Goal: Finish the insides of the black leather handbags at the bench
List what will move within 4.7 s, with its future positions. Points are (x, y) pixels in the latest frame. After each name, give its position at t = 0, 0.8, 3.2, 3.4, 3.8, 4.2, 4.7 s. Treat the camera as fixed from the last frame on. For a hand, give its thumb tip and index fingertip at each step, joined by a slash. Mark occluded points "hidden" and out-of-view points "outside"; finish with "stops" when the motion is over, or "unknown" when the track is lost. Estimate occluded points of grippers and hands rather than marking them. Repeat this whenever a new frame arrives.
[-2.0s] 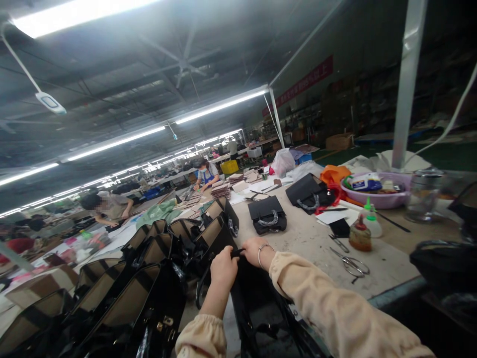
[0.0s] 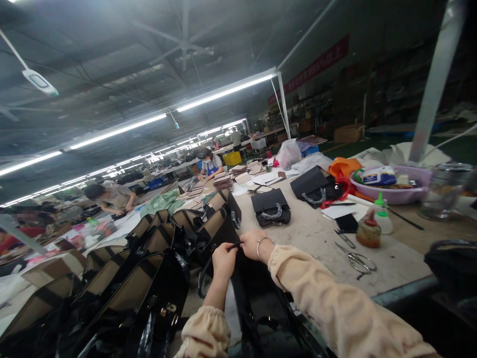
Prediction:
black leather handbag with gold clasp: (261, 298) (257, 298) (248, 256) (257, 280) (263, 289) (265, 291) (267, 290)
left hand: (235, 248)/(235, 246) (233, 249)/(232, 256) (242, 249)/(245, 245) stops

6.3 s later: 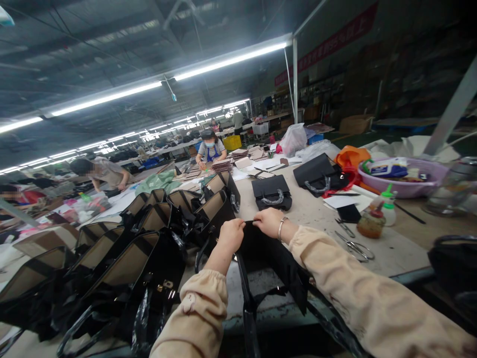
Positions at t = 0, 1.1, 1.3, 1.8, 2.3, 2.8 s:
left hand: (244, 224)/(246, 226) (243, 223)/(243, 227) (243, 224)/(244, 227) (235, 241)/(234, 229) (235, 241)/(232, 232) (246, 228)/(236, 233)

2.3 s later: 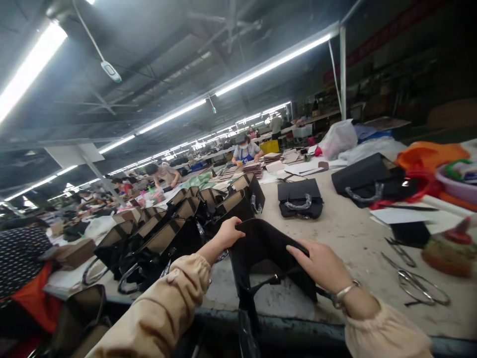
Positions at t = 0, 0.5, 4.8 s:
black leather handbag with gold clasp: (270, 266) (272, 263) (309, 318)
left hand: (243, 235)/(242, 226) (256, 224)/(245, 228) (271, 265)/(268, 265)
right hand: (291, 246)/(289, 246) (293, 245)/(290, 244) (336, 253)/(323, 248)

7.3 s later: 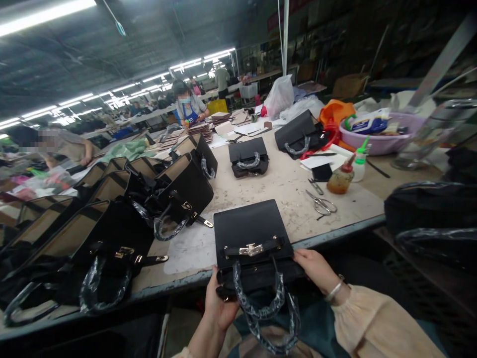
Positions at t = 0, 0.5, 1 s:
left hand: (222, 265)/(234, 260) (247, 298)/(251, 308) (247, 302)/(251, 303)
right hand: (290, 252)/(294, 266) (294, 251)/(296, 262) (248, 260)/(245, 252)

